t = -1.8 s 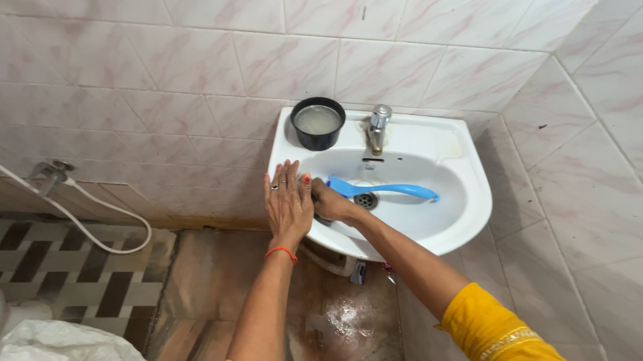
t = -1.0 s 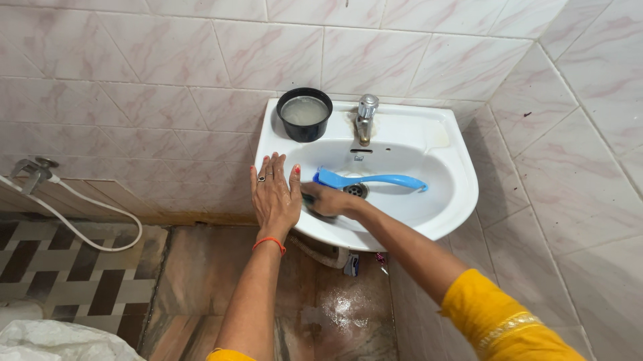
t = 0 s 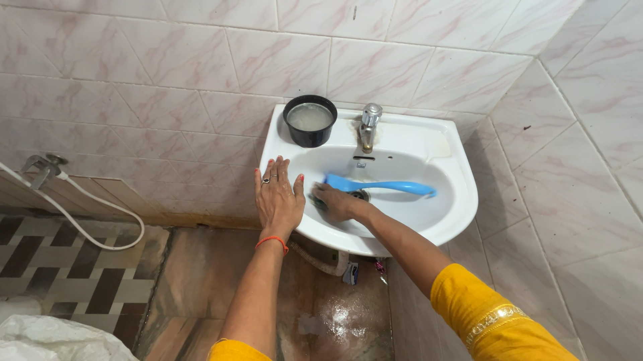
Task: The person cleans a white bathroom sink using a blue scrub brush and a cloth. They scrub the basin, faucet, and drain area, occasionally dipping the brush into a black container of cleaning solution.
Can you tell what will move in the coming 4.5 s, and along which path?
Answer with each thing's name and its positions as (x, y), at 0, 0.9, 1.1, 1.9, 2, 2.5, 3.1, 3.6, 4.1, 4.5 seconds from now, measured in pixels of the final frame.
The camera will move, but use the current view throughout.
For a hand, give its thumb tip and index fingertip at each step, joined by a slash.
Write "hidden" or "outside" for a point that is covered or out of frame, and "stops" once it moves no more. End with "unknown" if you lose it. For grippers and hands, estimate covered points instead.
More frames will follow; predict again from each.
black round container: (309, 121) (309, 121) (309, 121) (309, 121) (309, 121) (312, 119) (329, 132) (402, 131) (422, 129) (422, 132)
teal and grey cloth: (320, 203) (328, 190) (309, 186) (315, 204) (316, 194) (330, 142) (342, 159) (413, 160) (433, 151) (441, 148)
left hand: (300, 176)/(285, 160) (298, 180)/(285, 161) (295, 178)/(284, 160) (296, 173)/(285, 154) (297, 168)/(286, 145) (317, 143)/(310, 134) (328, 155)/(322, 149) (398, 154)/(391, 149) (419, 149)/(414, 142) (419, 150)/(413, 128)
right hand: (326, 211)/(318, 198) (332, 198)/(333, 181) (310, 195)/(309, 177) (306, 202)/(292, 191) (313, 184)/(300, 177) (323, 150)/(325, 127) (338, 164)/(338, 151) (406, 162)/(409, 150) (429, 154)/(428, 146) (433, 148)/(434, 146)

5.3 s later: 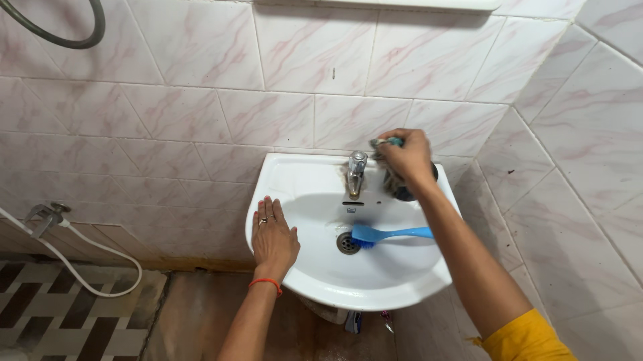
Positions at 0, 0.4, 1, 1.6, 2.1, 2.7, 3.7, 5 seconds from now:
teal and grey cloth: (389, 160) (326, 165) (325, 169) (315, 168) (289, 197) (293, 215) (307, 215) (352, 216)
left hand: (293, 228)/(273, 199) (290, 226)/(279, 198) (283, 225)/(279, 200) (283, 223)/(277, 198) (279, 224)/(274, 198) (275, 222)/(271, 195) (274, 228)/(278, 195) (274, 229)/(284, 199)
right hand: (382, 145)/(380, 142) (322, 172)/(325, 162) (326, 187)/(321, 171) (321, 179)/(314, 161) (314, 205)/(287, 195) (286, 222)/(291, 208) (310, 203)/(318, 202) (364, 209)/(378, 211)

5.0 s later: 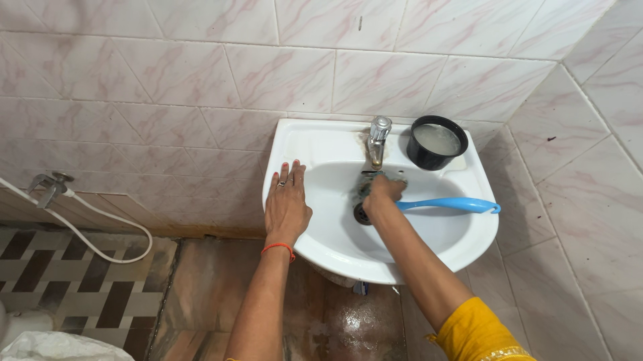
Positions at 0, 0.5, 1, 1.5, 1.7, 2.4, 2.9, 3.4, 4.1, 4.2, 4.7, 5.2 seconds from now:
teal and grey cloth: (368, 186) (310, 208) (310, 206) (314, 188) (314, 190) (309, 201) (346, 213) (331, 226) (368, 243) (352, 236) (338, 217) (342, 238)
right hand: (381, 178)/(395, 180) (306, 216)/(299, 194) (301, 211)/(300, 200) (316, 178)/(315, 177) (313, 184)/(314, 177) (303, 208)/(305, 188) (341, 207)/(349, 200) (339, 235)/(324, 221) (371, 248)/(346, 243) (355, 246)/(345, 232) (343, 226)/(332, 206) (350, 245)/(321, 233)

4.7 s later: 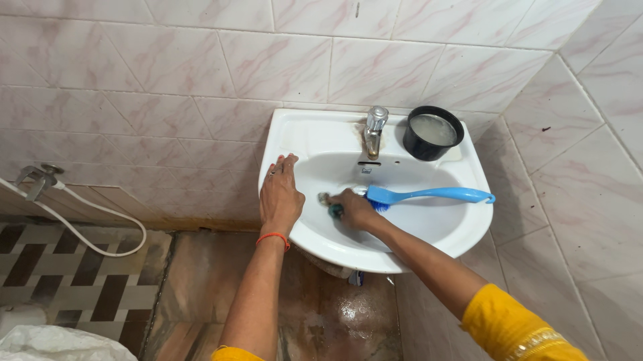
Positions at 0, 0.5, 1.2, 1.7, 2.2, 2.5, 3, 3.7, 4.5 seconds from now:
teal and grey cloth: (334, 208) (338, 228) (390, 234) (376, 230) (361, 229) (407, 228) (391, 238) (375, 230) (421, 228)
left hand: (286, 191)/(293, 159) (285, 187)/(292, 156) (300, 200)/(294, 165) (340, 215)/(326, 185) (341, 217)/(324, 183) (336, 217)/(323, 184) (337, 210)/(323, 184) (336, 213)/(322, 185) (345, 211)/(322, 186)
right hand: (339, 216)/(328, 197) (346, 235)/(317, 223) (399, 239)/(367, 239) (379, 234)/(359, 231) (342, 227)/(337, 220) (410, 232)/(395, 231) (398, 242)/(376, 240) (379, 239)/(358, 234) (432, 233)/(412, 233)

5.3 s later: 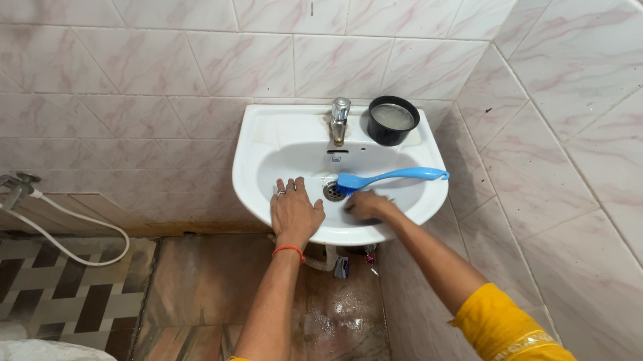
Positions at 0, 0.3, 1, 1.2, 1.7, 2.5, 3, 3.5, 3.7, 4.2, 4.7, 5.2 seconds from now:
teal and grey cloth: (358, 211) (342, 217) (355, 215) (389, 206) (343, 215) (352, 218) (361, 213) (352, 213) (361, 214) (357, 217) (413, 184) (370, 209)
left hand: (318, 204)/(298, 182) (317, 198)/(295, 182) (315, 201)/(297, 187) (316, 202)/(300, 190) (316, 199)/(299, 189) (320, 197)/(293, 171) (348, 209)/(326, 175) (345, 206)/(325, 175) (348, 194)/(326, 174) (345, 195)/(322, 174) stops
right hand: (357, 214)/(345, 209) (346, 226)/(327, 220) (359, 224)/(341, 220) (391, 205)/(383, 207) (342, 223)/(324, 218) (364, 220)/(354, 220) (373, 211)/(362, 215) (355, 218)/(350, 214) (366, 221)/(355, 218) (368, 216)/(355, 218) (385, 196)/(385, 197) (378, 210)/(362, 208)

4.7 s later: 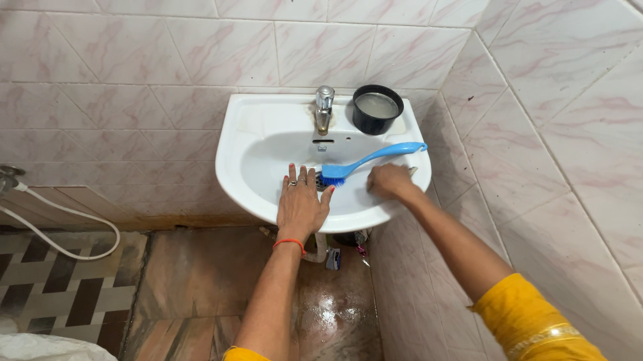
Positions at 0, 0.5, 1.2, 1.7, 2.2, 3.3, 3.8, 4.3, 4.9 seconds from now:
teal and grey cloth: (402, 175) (359, 201) (371, 200) (347, 207) (409, 190) (352, 183) (373, 181) (419, 136) (403, 136)
left hand: (332, 187)/(309, 167) (331, 185)/(308, 168) (330, 183)/(308, 169) (331, 181)/(310, 166) (331, 181)/(311, 168) (333, 165)/(346, 163) (372, 157)/(379, 165) (409, 136)/(384, 130) (388, 175)/(394, 151)
right hand: (374, 188)/(374, 189) (367, 202)/(351, 201) (377, 196)/(365, 200) (359, 215)/(341, 218) (368, 199)/(363, 201) (371, 174)/(358, 156) (368, 180)/(362, 165) (417, 134)/(415, 121) (402, 140)/(406, 116)

